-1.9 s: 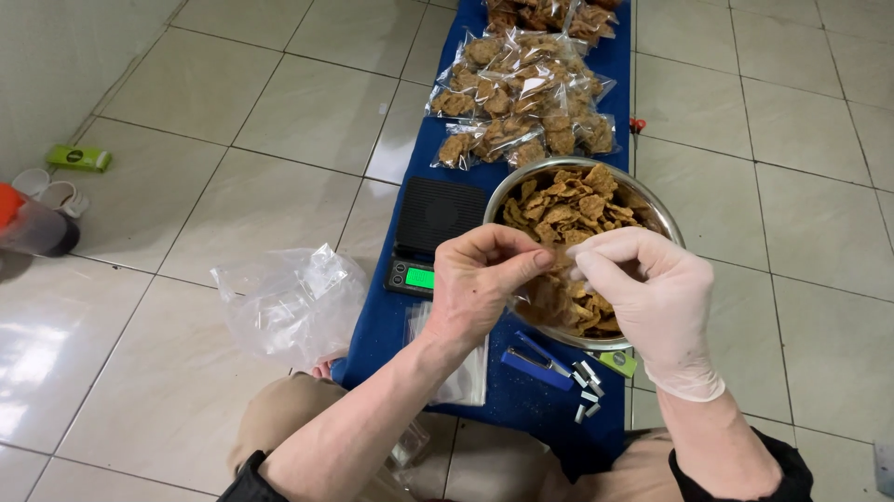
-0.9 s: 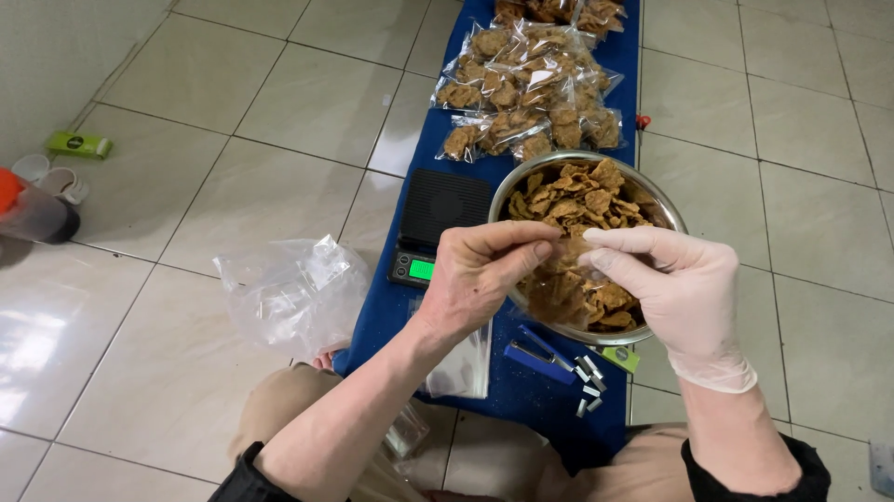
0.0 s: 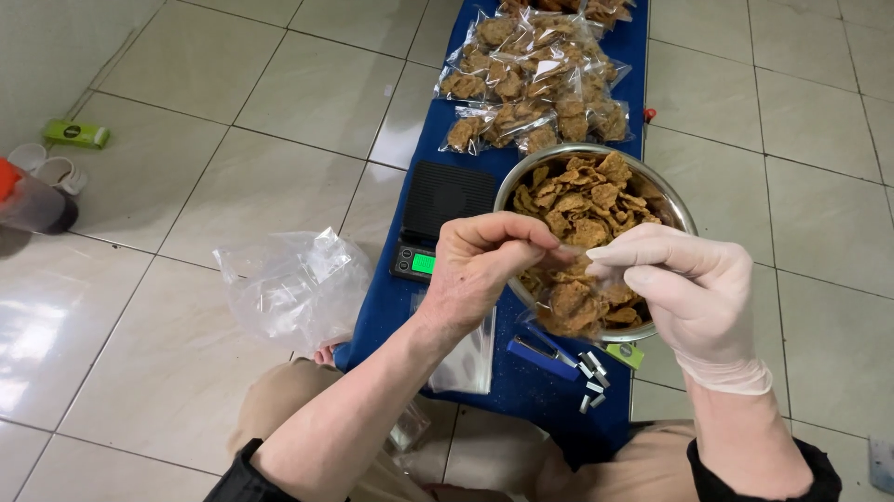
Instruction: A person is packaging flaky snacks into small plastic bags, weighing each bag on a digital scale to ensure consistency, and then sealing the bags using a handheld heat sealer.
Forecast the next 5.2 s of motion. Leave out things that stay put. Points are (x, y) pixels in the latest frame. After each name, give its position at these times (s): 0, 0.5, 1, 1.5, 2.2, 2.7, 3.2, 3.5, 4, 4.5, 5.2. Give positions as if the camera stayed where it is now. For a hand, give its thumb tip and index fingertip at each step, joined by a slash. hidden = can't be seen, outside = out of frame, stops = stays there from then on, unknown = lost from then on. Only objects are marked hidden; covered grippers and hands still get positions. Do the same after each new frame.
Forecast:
left hand: (544, 245)/(558, 243) (564, 256)/(562, 249) (559, 255)/(567, 234) (558, 250)/(580, 243) (544, 249)/(570, 250) (546, 247)/(569, 243) (543, 249)/(566, 249) (547, 253)/(572, 255) (545, 261)/(571, 263) (570, 261)/(561, 252) (547, 255)/(560, 259)
right hand: (631, 281)/(603, 257) (600, 266)/(604, 251) (603, 255)/(598, 246) (618, 249)/(619, 247) (620, 255)/(618, 249) (619, 255)/(626, 244) (614, 258)/(614, 246) (612, 260)/(611, 248) (615, 259)/(602, 264) (605, 256)/(599, 265) (584, 260)/(590, 271)

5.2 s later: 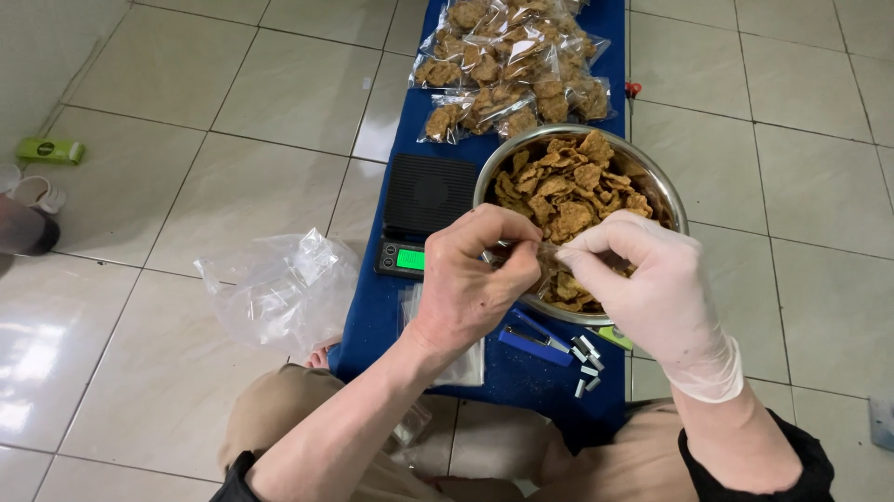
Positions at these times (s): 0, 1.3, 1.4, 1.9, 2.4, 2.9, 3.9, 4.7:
small clear bag filled with chips: (549, 278) (464, 298) (467, 299) hidden hidden hidden hidden (507, 337)
blue stapler: (536, 342) (516, 332) (518, 331) (556, 356) (564, 327) (560, 331) (545, 333) (558, 329)
left hand: (524, 244)/(537, 247) (467, 265)/(481, 263) (475, 274)/(489, 269) (467, 292)/(469, 299) (503, 305)/(510, 311) (505, 309)/(510, 317) (511, 316)/(526, 316) (503, 303)/(519, 312)
right hand: (563, 246)/(570, 257) (519, 357)/(542, 304) (527, 352)/(542, 306) (553, 384)/(545, 338) (577, 333)/(555, 303) (564, 336)/(552, 314) (555, 338)/(572, 338) (570, 333)/(587, 334)

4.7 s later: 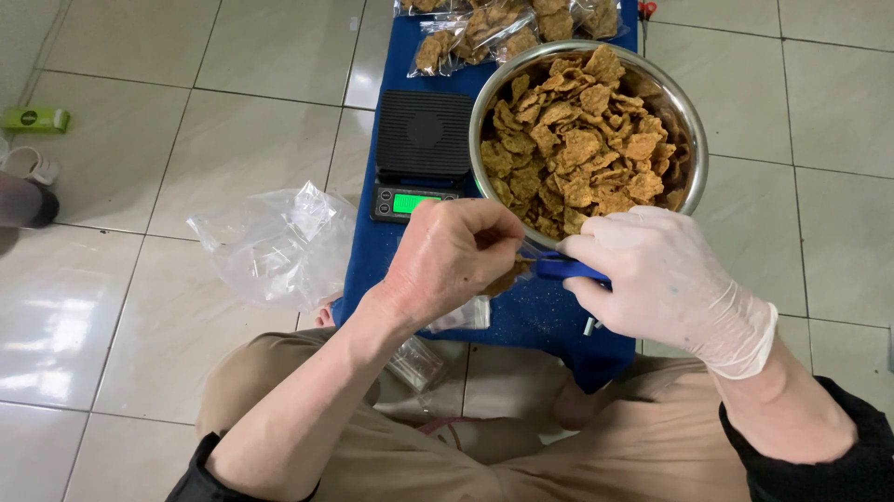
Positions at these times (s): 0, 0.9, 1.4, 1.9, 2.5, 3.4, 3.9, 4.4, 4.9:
small clear bag filled with chips: (508, 275) hidden hidden hidden hidden (449, 154) (472, 134) (504, 139) (554, 151)
blue stapler: (564, 266) (571, 273) (570, 276) (569, 276) (574, 269) (530, 284) (517, 275) (530, 281) (530, 281)
left hand: (503, 239)/(521, 248) (520, 258)/(533, 261) (525, 260)/(535, 263) (526, 277)/(536, 269) (543, 304)/(563, 224) (449, 138)/(440, 98) (462, 123)/(451, 99) (497, 129)/(482, 102) (464, 116)/(451, 96)
right hand: (576, 268)/(595, 268) (572, 277)/(570, 257) (575, 280)/(582, 267) (573, 284)/(596, 276) (586, 276)/(589, 269) (540, 302)/(539, 254) (532, 294)/(532, 238) (574, 203)/(578, 159) (571, 180)/(578, 147)

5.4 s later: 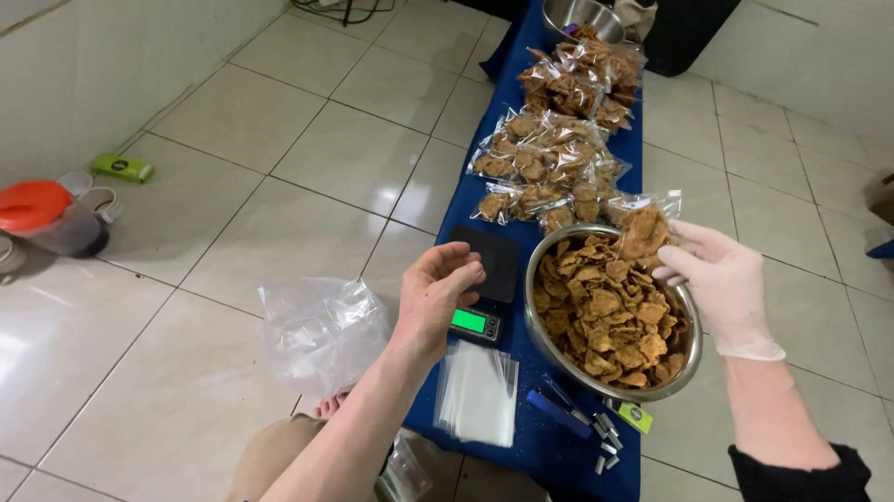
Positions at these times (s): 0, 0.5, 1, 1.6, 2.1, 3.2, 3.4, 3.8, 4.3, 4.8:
small clear bag filled with chips: (644, 230) (649, 164) (544, 158) hidden hidden hidden hidden hidden hidden hidden
left hand: (478, 265)/(472, 247) (488, 263)/(484, 246) (507, 258)/(503, 242) (495, 254)/(486, 237) (499, 348)/(507, 340) (479, 432)/(475, 424) (476, 423)/(472, 420) (494, 420)/(482, 418) (491, 414)/(486, 404) (494, 381)/(494, 383)
right hand: (657, 255)/(665, 225) (665, 183)/(674, 160) (555, 163)/(544, 152) (572, 181)/(567, 173) (595, 335)/(589, 312) (553, 385)/(561, 358) stops

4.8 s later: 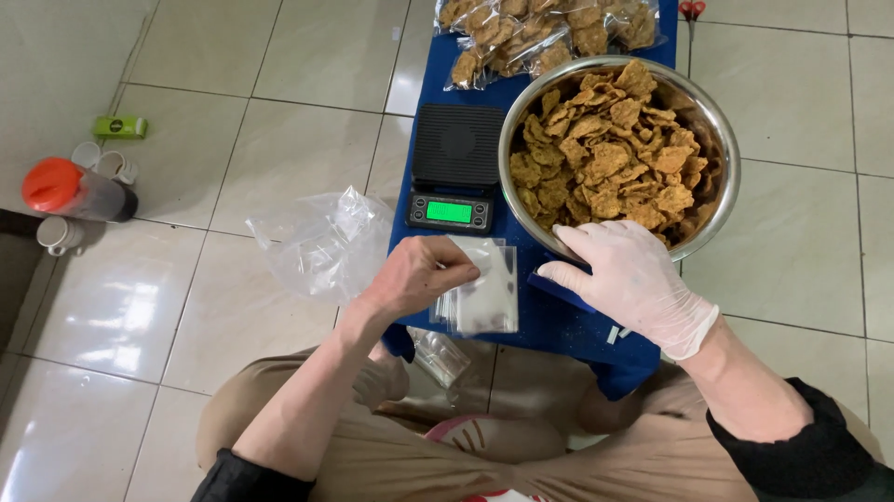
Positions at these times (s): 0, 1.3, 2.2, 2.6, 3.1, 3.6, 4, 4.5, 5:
small clear plastic bag: (475, 282) (538, 222) (540, 223) (530, 216) (536, 238) (491, 236) (489, 233) (498, 233) (500, 235)
small brown snack chip: hidden hidden hidden hidden hidden (621, 71) (656, 73) (690, 142) (640, 184)
left hand: (474, 273)/(476, 274) (517, 209)/(518, 210) (554, 217)/(549, 223) (537, 221)/(520, 236) (531, 228)/(514, 247) (492, 210)/(482, 228) (489, 205)/(478, 227) (494, 203)/(492, 216) (499, 206)/(495, 219)
right hand: (545, 268)/(558, 231) (569, 215)/(563, 211) (553, 228)/(547, 201) (572, 220)/(543, 203) (548, 230)/(531, 207) (642, 65)/(610, 50) (657, 75)/(656, 77) (689, 158)/(691, 132) (642, 188)/(634, 174)

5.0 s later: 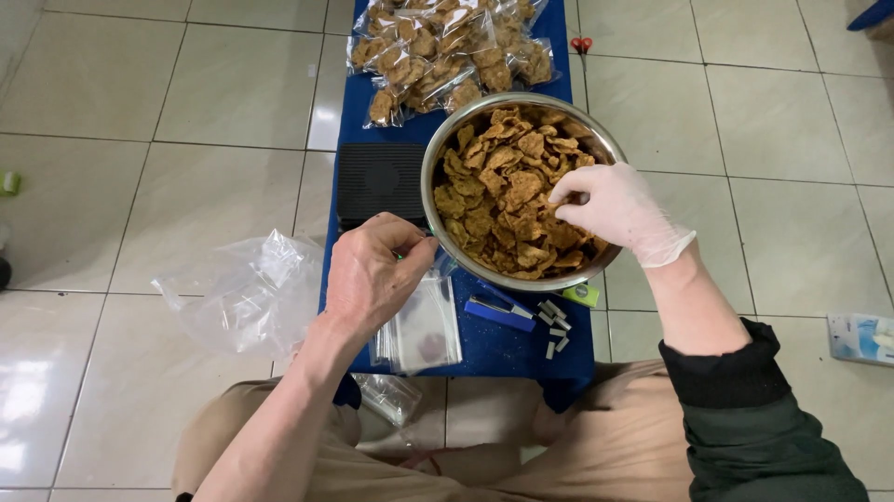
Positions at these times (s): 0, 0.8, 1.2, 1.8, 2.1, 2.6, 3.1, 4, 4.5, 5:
small clear plastic bag: (433, 272) (450, 278) (461, 282) (450, 273) (460, 261) (458, 278) (450, 277) (445, 276) (456, 274) (459, 286)
small brown snack chip: (557, 208) (515, 222) (493, 235) (472, 238) (463, 274) (460, 291) (454, 291) (445, 293) (453, 294) (450, 306)
large golden snack chip: (566, 202) (521, 211) (499, 229) (478, 227) (485, 225) (479, 245) (480, 247) (486, 233) (481, 234) (485, 259)
left hand: (428, 244)/(426, 257) (454, 248)/(445, 263) (462, 255)/(451, 272) (456, 234)/(455, 249) (472, 256)/(452, 214) (469, 243)/(461, 235) (465, 233)/(458, 233) (460, 228)/(454, 238) (464, 230)/(458, 237) (467, 240)/(463, 247)
right hand: (559, 212)/(550, 199) (525, 230)/(524, 197) (498, 242)/(493, 218) (483, 235)/(474, 222) (494, 227)/(487, 212) (485, 253)/(481, 239) (485, 246)/(480, 230) (499, 246)/(497, 235) (487, 242)/(505, 263) (497, 273)/(523, 273)

